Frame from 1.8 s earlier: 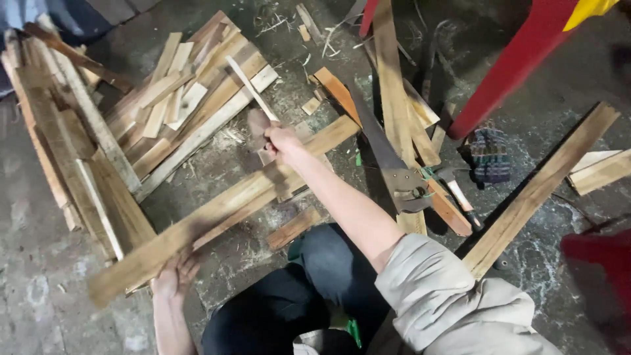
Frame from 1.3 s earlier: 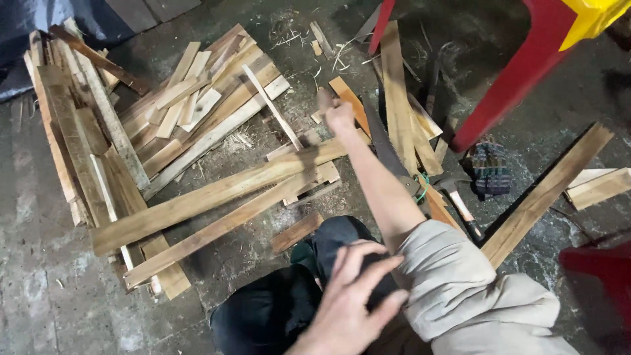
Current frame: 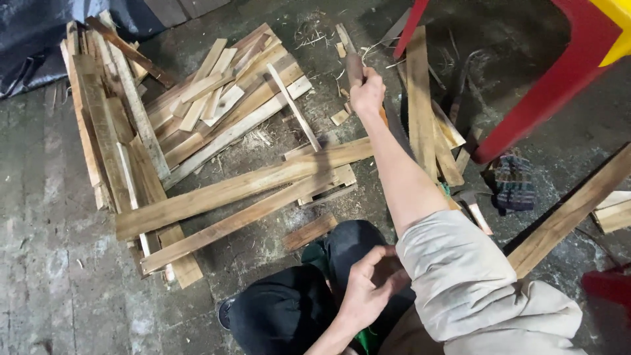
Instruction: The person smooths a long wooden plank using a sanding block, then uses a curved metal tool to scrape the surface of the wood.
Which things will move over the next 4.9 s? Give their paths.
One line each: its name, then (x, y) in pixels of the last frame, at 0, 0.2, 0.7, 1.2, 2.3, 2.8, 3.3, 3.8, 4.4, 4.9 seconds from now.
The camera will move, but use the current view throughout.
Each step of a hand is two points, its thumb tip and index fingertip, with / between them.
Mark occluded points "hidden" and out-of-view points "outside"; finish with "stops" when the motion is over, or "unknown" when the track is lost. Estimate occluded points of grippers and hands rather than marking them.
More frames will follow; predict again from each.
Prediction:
long wide wooden plank: (251, 184) (251, 184) (251, 184) (251, 184) (251, 184) (251, 184) (251, 184) (251, 184) (251, 184) (268, 182)
flat brown sanding block: (354, 68) (352, 70) (323, 128) (325, 151) (155, 139) (149, 144) (154, 151) (145, 147) (240, 128) (306, 159)
left hand: (409, 270)/(406, 255) (400, 268)/(391, 272) (391, 247)/(395, 232) (404, 231)/(397, 227) (184, 147)/(177, 139) (181, 162)/(166, 162) (180, 158)/(174, 156) (119, 144)/(130, 132) (248, 140)/(240, 123) (124, 219)/(127, 240)
right hand: (362, 82)/(357, 73) (357, 82)/(355, 76) (342, 138)/(329, 128) (341, 156)/(330, 146) outside/(211, 350) outside/(218, 354) (214, 298)/(221, 303) (218, 309)/(228, 305) (217, 123)/(211, 128) (311, 154)/(314, 165)

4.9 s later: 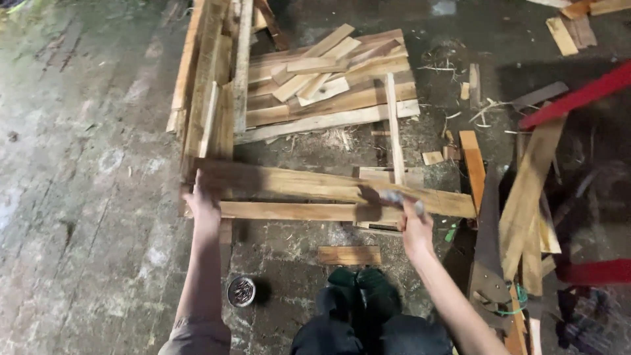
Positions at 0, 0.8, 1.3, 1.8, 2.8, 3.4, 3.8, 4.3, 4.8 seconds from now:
long wide wooden plank: (330, 187) (380, 185) (349, 194) (347, 237) (282, 179) (295, 183) (289, 183) (291, 142) (297, 139)
flat brown sanding block: (399, 199) (333, 176) (416, 195) (383, 196) (346, 197) (353, 173) (420, 210) (421, 213) (409, 196)
left hand: (201, 167)/(191, 184) (267, 140)/(257, 111) (222, 188)/(217, 135) (175, 325)/(192, 201) (207, 173)/(189, 121) (223, 163)/(194, 123) (228, 158)/(232, 124) (257, 110)/(239, 76) (267, 97)/(244, 64)
right hand: (407, 197)/(405, 209) (367, 212)/(361, 183) (409, 211)/(420, 176) (386, 236)/(394, 200) (402, 236)/(356, 185) (363, 204)/(359, 173) (419, 219)/(421, 201) (418, 214)/(427, 195) (398, 205)/(409, 184)

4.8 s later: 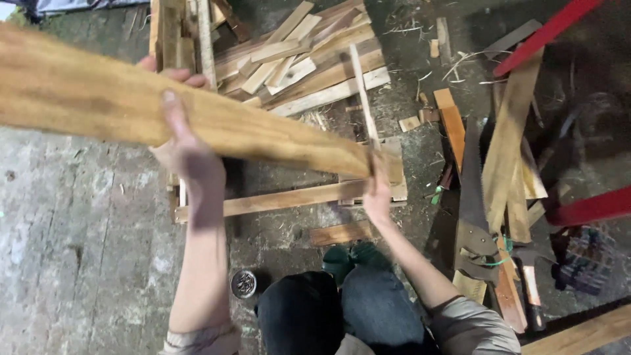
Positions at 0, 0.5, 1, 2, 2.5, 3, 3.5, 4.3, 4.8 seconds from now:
long wide wooden plank: (229, 127) (259, 139) (254, 152) (247, 156) (254, 154) (254, 162) (255, 160) (249, 160) (248, 162)
flat brown sanding block: (374, 164) (368, 158) (359, 148) (380, 167) (380, 169) (369, 170) (341, 152) (380, 169) (314, 155)
left hand: (175, 91)/(148, 63) (189, 102)/(154, 74) (174, 120)/(142, 96) (185, 127)/(140, 104) (194, 125)/(146, 102) (183, 138)/(140, 113) (186, 133)/(140, 107) (173, 136)/(130, 110) (179, 139)/(137, 112)
right hand: (366, 175)/(371, 152) (368, 165)/(370, 140) (369, 174)/(367, 152) (381, 196)/(384, 172) (382, 189)/(381, 169) (370, 196)/(366, 172) (356, 175)/(347, 156) (371, 186)/(372, 164) (334, 187)/(322, 158)

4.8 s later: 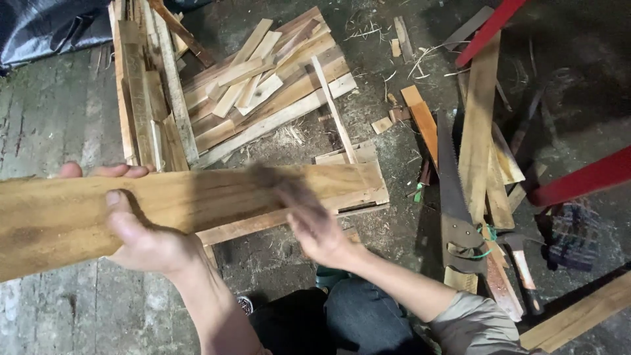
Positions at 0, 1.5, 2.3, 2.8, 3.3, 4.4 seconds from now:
long wide wooden plank: (197, 200) (177, 202) (183, 202) (185, 203) (185, 205) (181, 182)
flat brown sanding block: (271, 180) (351, 176) (377, 189) (345, 180) (224, 198) (340, 172)
left hand: (113, 193)/(69, 171) (103, 193)/(70, 173) (104, 194)/(69, 173) (99, 197)/(68, 176) (100, 198)/(68, 176) (178, 169)/(181, 148)
right hand: (295, 210)/(280, 181) (351, 193)/(347, 174) (375, 198)/(373, 182) (340, 196)/(341, 166) (251, 230)/(228, 196) (345, 195)/(333, 179)

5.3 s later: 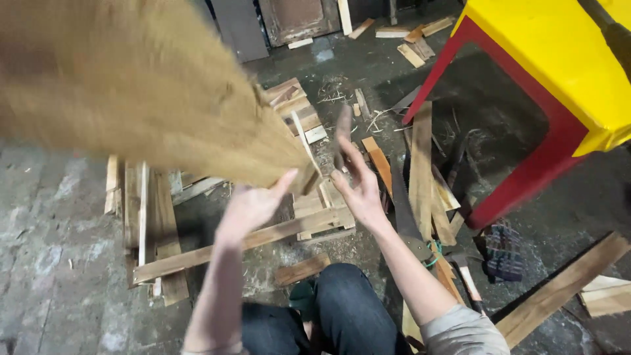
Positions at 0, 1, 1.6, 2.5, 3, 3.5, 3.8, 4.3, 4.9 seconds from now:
long wide wooden plank: (232, 123) (263, 189) (230, 185) (251, 147) (244, 136) (247, 139) (233, 148) (227, 153) (243, 142)
flat brown sanding block: (343, 128) (301, 193) (284, 216) (319, 161) (314, 183) (284, 160) (324, 182) (305, 184) (306, 176)
left hand: (292, 176)/(279, 158) (260, 249)/(249, 238) (154, 177)/(135, 160) (234, 122)/(222, 106) (223, 115)/(213, 99) (220, 119)/(210, 99) (196, 132)/(189, 112) (184, 140)/(177, 117) (206, 127)/(198, 109)
right hand: (330, 172)/(339, 137) (307, 175)/(300, 178) (289, 199)/(273, 204) (332, 178)/(333, 156) (322, 206)/(318, 185) (298, 181)/(289, 151) (324, 194)/(322, 175) (314, 202)/(309, 187) (310, 178)/(298, 163)

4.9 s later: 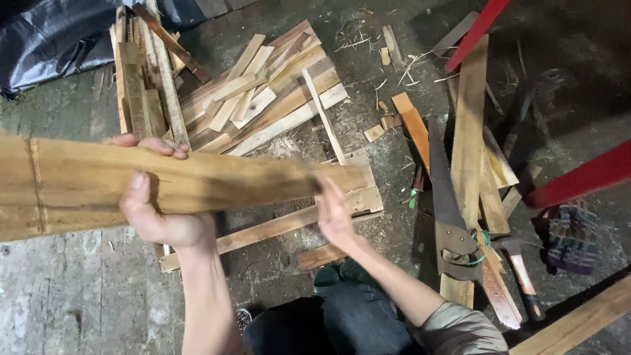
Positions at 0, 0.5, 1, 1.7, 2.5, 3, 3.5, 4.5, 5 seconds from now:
long wide wooden plank: (207, 182) (213, 171) (206, 172) (197, 182) (209, 161) (198, 157) (181, 171) (188, 188) (192, 186)
flat brown sanding block: (315, 179) (297, 163) (343, 165) (288, 154) (282, 165) (314, 159) (355, 175) (301, 168) (289, 153)
left hand: (140, 180)/(132, 145) (148, 166)/(137, 129) (130, 171)/(125, 136) (150, 179)/(138, 140) (150, 143)/(134, 112) (150, 143)/(135, 115) (137, 158)/(122, 129) (133, 182)/(116, 144) (130, 191)/(121, 151)
right hand: (320, 183)/(305, 162) (313, 185)/(305, 162) (342, 175)/(337, 154) (304, 187)/(291, 160) (310, 197)/(299, 175) (320, 178)/(313, 152) (358, 186)/(358, 169) (317, 188)/(308, 165) (299, 171)/(293, 151)

